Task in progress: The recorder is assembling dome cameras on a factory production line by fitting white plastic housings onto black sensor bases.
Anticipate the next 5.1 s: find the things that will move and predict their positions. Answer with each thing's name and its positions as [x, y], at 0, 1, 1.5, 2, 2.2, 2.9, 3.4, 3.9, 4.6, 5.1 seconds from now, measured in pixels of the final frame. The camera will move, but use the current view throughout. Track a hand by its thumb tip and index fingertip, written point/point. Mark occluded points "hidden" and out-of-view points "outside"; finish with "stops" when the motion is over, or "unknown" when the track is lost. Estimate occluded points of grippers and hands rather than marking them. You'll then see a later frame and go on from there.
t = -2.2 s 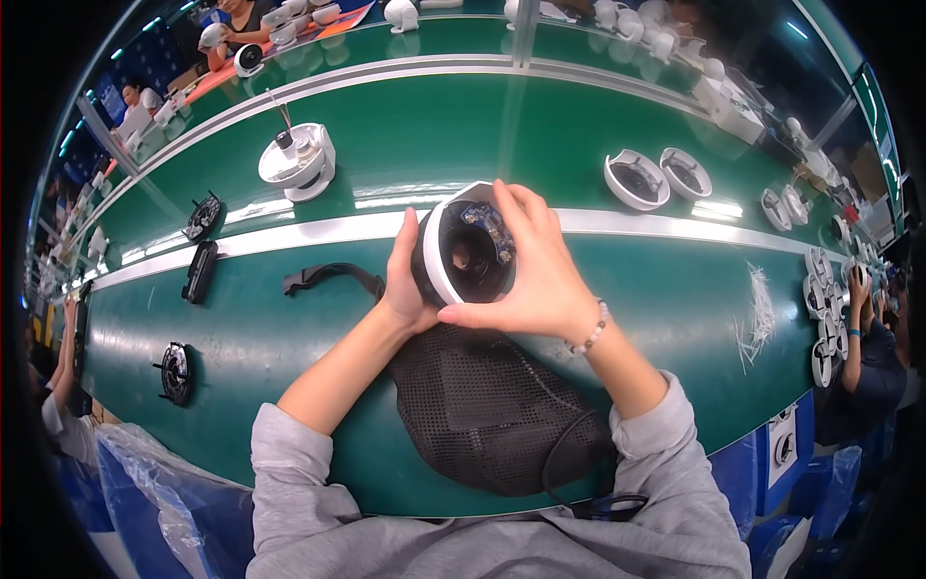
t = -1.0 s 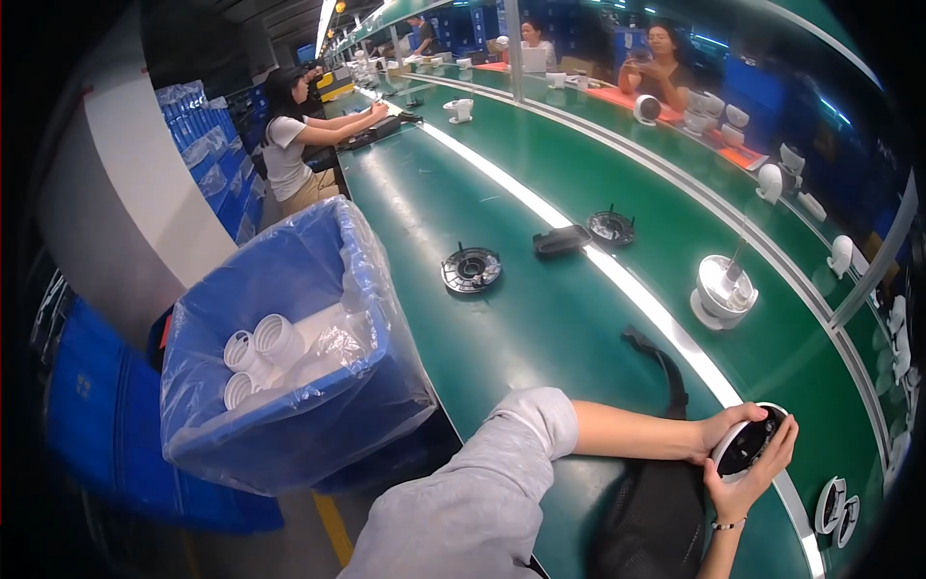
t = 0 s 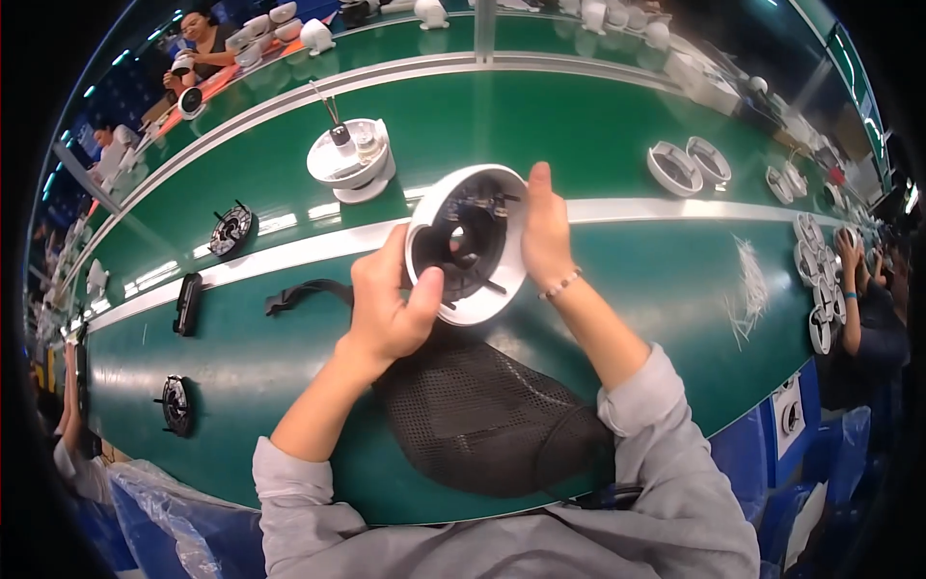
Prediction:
black round sensor base: [463, 239] [381, 235] [338, 268] [297, 285] [285, 288] [299, 214] [227, 278] stops
white plastic ring housing: [469, 243] [387, 236] [344, 265] [297, 285] [285, 288] [302, 213] [228, 276] stops
stack of white ring housings: outside outside outside outside outside outside outside outside [179, 563] hidden
left hand: [439, 271]/[438, 230] [330, 238]/[366, 210] [276, 241]/[360, 221] [256, 251]/[320, 237] [272, 275]/[314, 255] [288, 194]/[299, 190] [219, 202]/[226, 197] outside [224, 553]/[219, 552] unknown
right hand: [543, 164]/[528, 219] [456, 194]/[448, 161] [379, 246]/[387, 162] [320, 348]/[315, 214] [309, 343]/[313, 220] [311, 300]/[302, 251] [335, 269]/[325, 239] [342, 252]/[342, 229] [467, 221]/[460, 210] unknown

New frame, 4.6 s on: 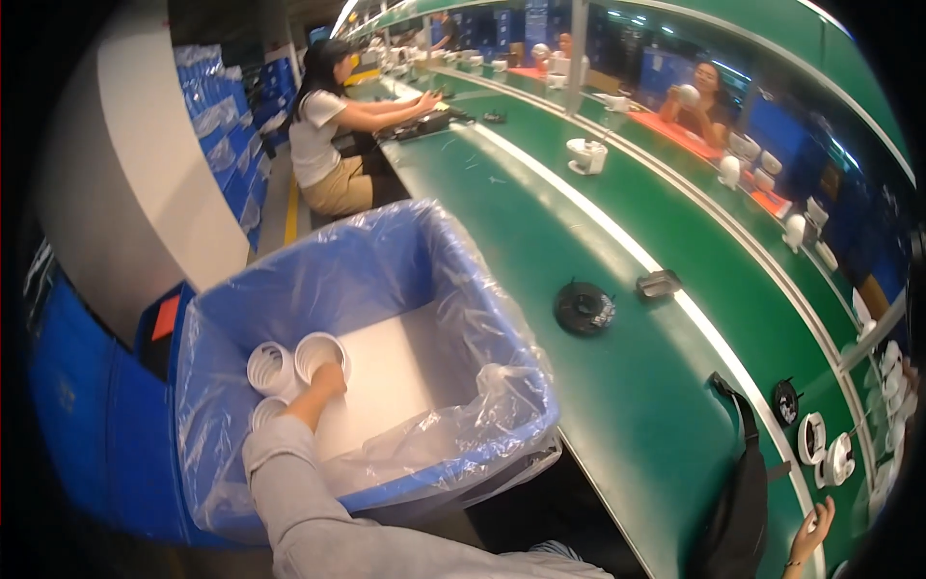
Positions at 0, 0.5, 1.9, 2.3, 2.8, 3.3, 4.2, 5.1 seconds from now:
stack of white ring housings: [321, 359] [464, 280] [792, 528] stops
stack of white ring housings: hidden hidden hidden hidden hidden [313, 436] [336, 352] [759, 474]
left hand: [341, 388]/[335, 377] [478, 322]/[488, 255] [809, 517]/[835, 495] [503, 245]/[517, 215] [333, 433]/[326, 437] [327, 462]/[321, 463] [348, 368]/[346, 339] [762, 462]/[766, 452]

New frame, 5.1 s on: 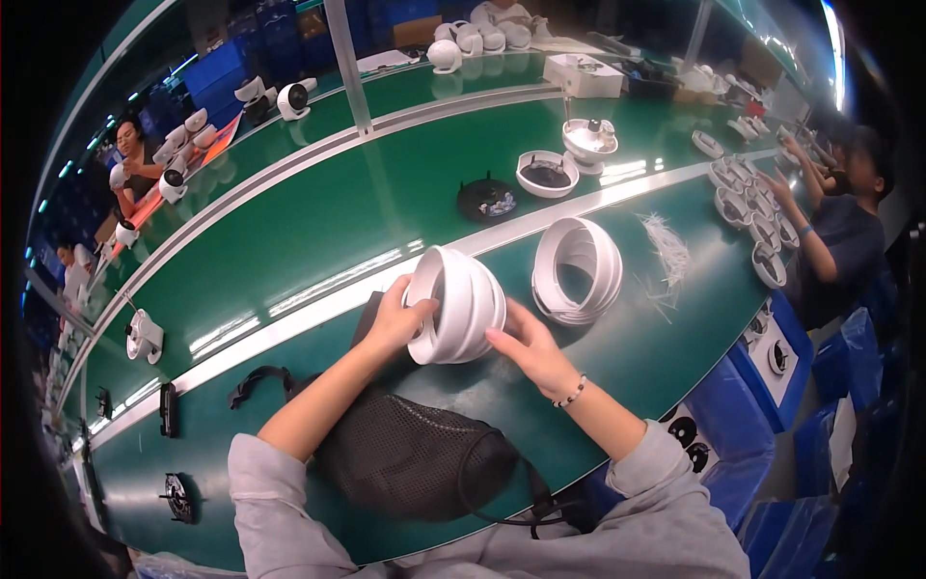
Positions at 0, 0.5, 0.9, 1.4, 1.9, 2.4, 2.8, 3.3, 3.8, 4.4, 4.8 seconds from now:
stack of white ring housings: [456, 304] [488, 286] [497, 285] [481, 293] [464, 302] stops
black round sensor base: [486, 200] [486, 200] [486, 200] [484, 197] [296, 295] [296, 346] [318, 376] [336, 395] [336, 399] [359, 383] [360, 371]
white plastic ring housing: hidden hidden [483, 275] [535, 217] [370, 438] [342, 402] [287, 390] [290, 419] [293, 407] [299, 424] [307, 402]
left hand: [438, 299]/[434, 278] [450, 290]/[449, 258] [483, 179]/[458, 170] [460, 174]/[460, 182] [272, 338]/[239, 306] [276, 403]/[223, 375] [224, 424]/[270, 371] [230, 411]/[285, 369] [235, 416]/[285, 369] [256, 410]/[291, 382] [268, 402]/[309, 365]
right hand: [492, 331]/[490, 299] [467, 346]/[456, 315] [490, 329]/[495, 311] [512, 286]/[528, 265] [424, 477]/[403, 442] [387, 456]/[302, 343] [305, 450]/[292, 318] [327, 471]/[246, 365] [303, 463]/[279, 337] [341, 486]/[261, 363] [334, 475]/[281, 338]

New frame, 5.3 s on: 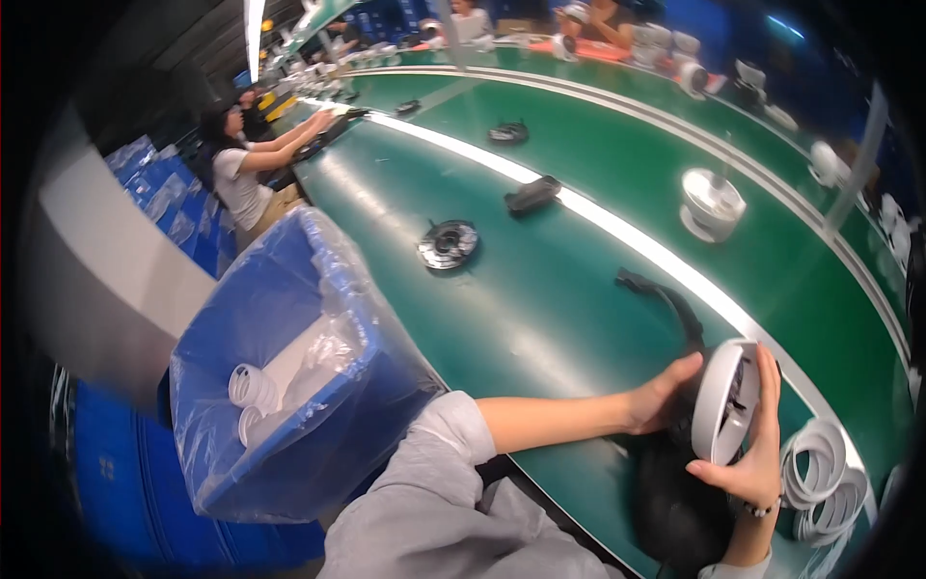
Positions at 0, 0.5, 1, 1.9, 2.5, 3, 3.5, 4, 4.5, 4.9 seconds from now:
black round sensor base: [716, 401] [726, 388] [716, 396] [725, 206] stops
white plastic ring housing: [726, 404] [727, 389] [716, 398] [724, 207] stops
black round sensor base: [508, 133] [508, 133] [508, 133] [508, 133] [508, 133] [545, 149] [562, 148] [737, 108] [827, 96] [781, 161]
white plastic ring housing: hidden hidden hidden hidden hidden [805, 441] [757, 343] [695, 332] [703, 304] [770, 265]
left hand: [694, 350]/[734, 370] [665, 321]/[721, 354] [654, 306]/[715, 359] [675, 167]/[689, 178] [611, 152]/[602, 153] [517, 141]/[510, 127] [533, 142]/[526, 141] [655, 134]/[663, 119] [719, 198]/[721, 166] [734, 268]/[742, 220]
right hand: [687, 468]/[760, 350] [676, 454]/[764, 344] [673, 458]/[752, 350] [807, 398]/[866, 338] [831, 426]/[837, 417] [836, 422]/[839, 420] [786, 385]/[804, 328] [683, 367]/[730, 312] [690, 349]/[732, 269] [760, 289]/[799, 259]

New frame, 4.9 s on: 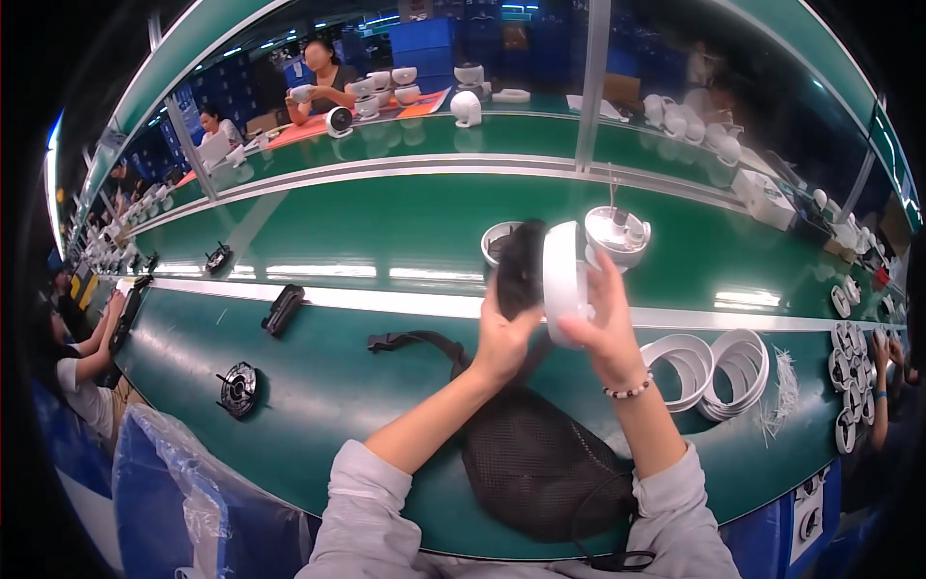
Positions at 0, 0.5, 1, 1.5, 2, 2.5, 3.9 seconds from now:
black round sensor base: [521, 269] [553, 306] [525, 372] [493, 372] [502, 385] [509, 394] [534, 358]
white plastic ring housing: [566, 282] [583, 287] [530, 356] [550, 347] [509, 385] [509, 395] [528, 350]
left hand: [532, 306]/[520, 257] [489, 262]/[556, 262] [452, 351]/[518, 337] [440, 352]/[506, 336] [431, 352]/[512, 344] [458, 347]/[523, 351] [494, 316]/[535, 316]
right hand: [564, 320]/[594, 251] [586, 363]/[636, 237] [515, 415]/[579, 315] [548, 409]/[571, 313] [503, 450]/[550, 330] [516, 455]/[534, 334] [529, 422]/[592, 299]

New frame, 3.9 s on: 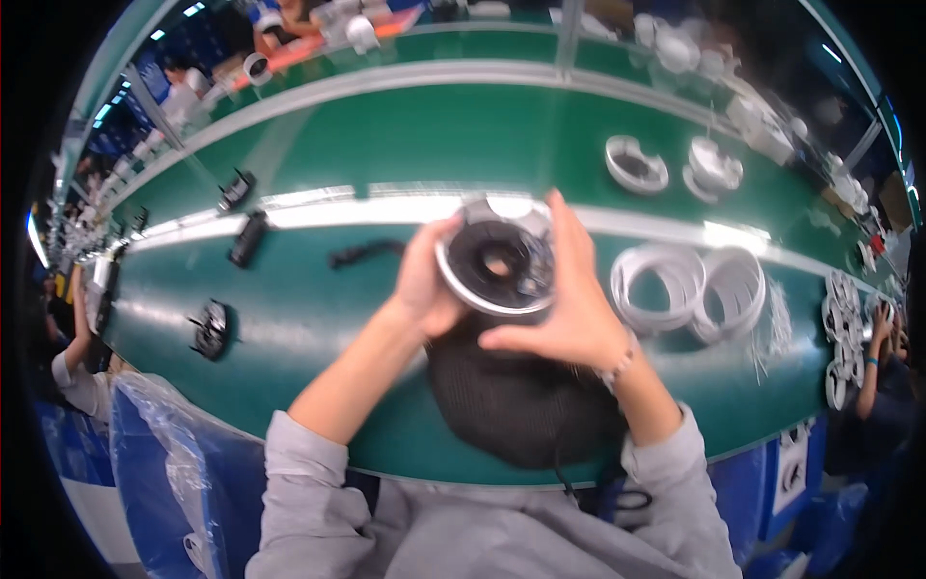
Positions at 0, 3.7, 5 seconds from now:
black round sensor base: [498, 263] [405, 137] [405, 137]
white plastic ring housing: [498, 258] [413, 138] [413, 138]
white plastic ring housing: hidden [262, 315] [242, 229]
left hand: [453, 218]/[502, 219] [107, 431]/[71, 406] [270, 215]/[276, 174]

